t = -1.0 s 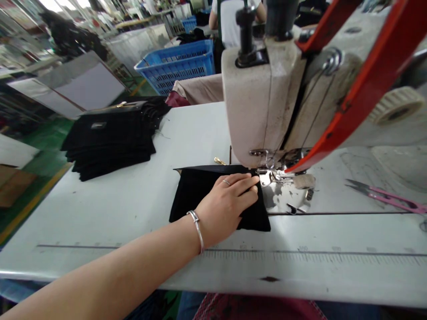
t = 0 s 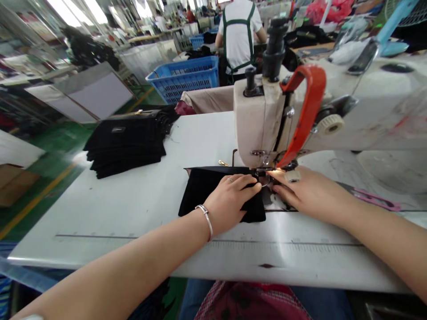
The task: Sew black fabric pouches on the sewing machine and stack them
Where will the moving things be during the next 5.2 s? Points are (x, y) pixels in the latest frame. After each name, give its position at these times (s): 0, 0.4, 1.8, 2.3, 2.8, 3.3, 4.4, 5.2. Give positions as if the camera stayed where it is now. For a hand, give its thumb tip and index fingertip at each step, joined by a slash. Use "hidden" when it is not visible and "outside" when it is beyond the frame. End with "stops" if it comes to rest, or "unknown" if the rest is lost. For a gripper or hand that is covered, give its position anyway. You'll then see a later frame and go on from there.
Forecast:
black fabric zipper pouch: (223, 193) (222, 190) (222, 192) (222, 190) (223, 182) (225, 180) (225, 181) (224, 178)
left hand: (240, 205)/(263, 188) (239, 203)/(262, 186) (238, 205)/(262, 189) (252, 197)/(265, 191) (254, 194)/(263, 187) (259, 205)/(263, 205) (257, 203)/(264, 207) (255, 203)/(263, 206)
right hand: (279, 189)/(270, 180) (273, 182)/(265, 176) (297, 193)/(286, 179) (273, 222)/(259, 219) (271, 215)/(259, 212) (276, 221)/(266, 215) (281, 217)/(270, 213) (276, 220)/(261, 209)

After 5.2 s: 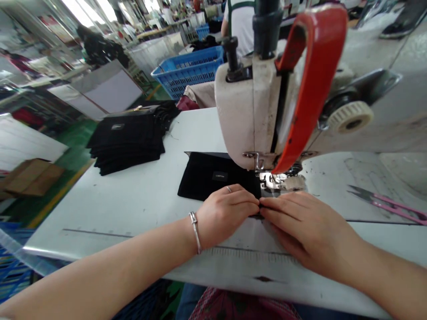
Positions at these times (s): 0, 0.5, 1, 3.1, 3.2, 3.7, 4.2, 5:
black fabric zipper pouch: (221, 180) (222, 164) (220, 157) hidden (218, 225) (225, 231) (227, 226) (234, 238)
left hand: (254, 209)/(263, 213) (251, 187)/(259, 189) (248, 175)/(255, 180) unknown
right hand: (276, 228)/(260, 215) (272, 209)/(261, 192) (270, 207)/(260, 188) (283, 195)/(276, 192) (278, 207)/(264, 200) (273, 212)/(259, 206) (267, 219)/(261, 211) (278, 310)/(278, 301)

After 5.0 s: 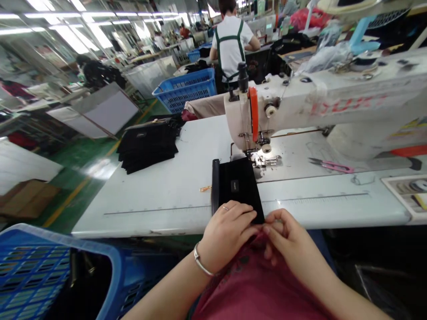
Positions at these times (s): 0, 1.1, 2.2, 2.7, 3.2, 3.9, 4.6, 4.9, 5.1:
black fabric zipper pouch: (236, 194) (236, 191) (236, 187) (234, 185) (231, 169) (230, 149) (228, 144) stops
left hand: (257, 228)/(260, 218) (251, 223)/(260, 220) (258, 213)/(261, 205) (256, 197)/(258, 180) (247, 195)/(252, 195) (245, 169)/(248, 170) (244, 160)/(247, 164) stops
right hand: (265, 226)/(267, 228) (269, 232)/(263, 227) (271, 227)/(260, 224) (266, 215)/(257, 219) (263, 194)/(253, 195) (256, 174)/(251, 168) stops

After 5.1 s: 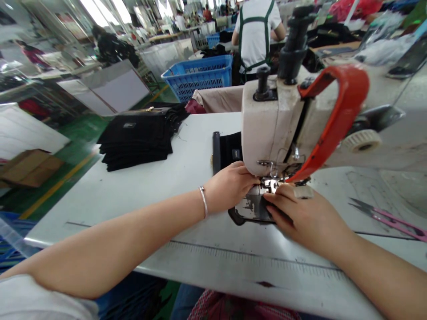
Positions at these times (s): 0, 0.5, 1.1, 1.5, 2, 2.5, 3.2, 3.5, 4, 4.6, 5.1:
black fabric zipper pouch: (236, 157) (224, 212) (229, 208) (227, 209) (227, 209) (222, 204) (226, 208) (226, 206) (226, 205) (227, 181) (231, 165)
left hand: (255, 183)/(260, 187) (255, 208)/(264, 200) (260, 211)/(262, 202) (239, 206)/(235, 180) (261, 233)/(266, 220) (253, 226)/(257, 213) (259, 233)/(265, 221) (260, 235)/(268, 221) (261, 237)/(268, 222) (262, 206)/(265, 196) (252, 196)/(256, 188)
right hand: (273, 207)/(267, 196) (281, 216)/(263, 205) (287, 214)/(266, 201) (285, 215)/(269, 206) (285, 218)/(266, 217) (276, 215)/(261, 206) (281, 228)/(270, 226) (283, 228)/(269, 225) (283, 226)/(264, 216) (281, 211)/(267, 196) (281, 200)/(287, 199)

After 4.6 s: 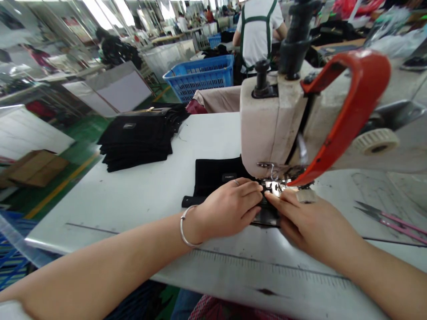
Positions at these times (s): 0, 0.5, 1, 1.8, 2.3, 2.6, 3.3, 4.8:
black fabric zipper pouch: (227, 182) (231, 166) (231, 178) (229, 178) (229, 172) (230, 170) (229, 170) (197, 186)
left hand: (263, 208)/(266, 198) (253, 198)/(257, 189) (263, 205)/(265, 204) (262, 205)/(266, 203) (263, 194)/(266, 195) (262, 192)/(264, 195) (262, 190)/(262, 193) (222, 219)/(226, 207)
right hand: (283, 214)/(268, 198) (283, 203)/(289, 201) (278, 207)/(277, 196) (274, 209)/(270, 207) (277, 201)/(272, 198) stops

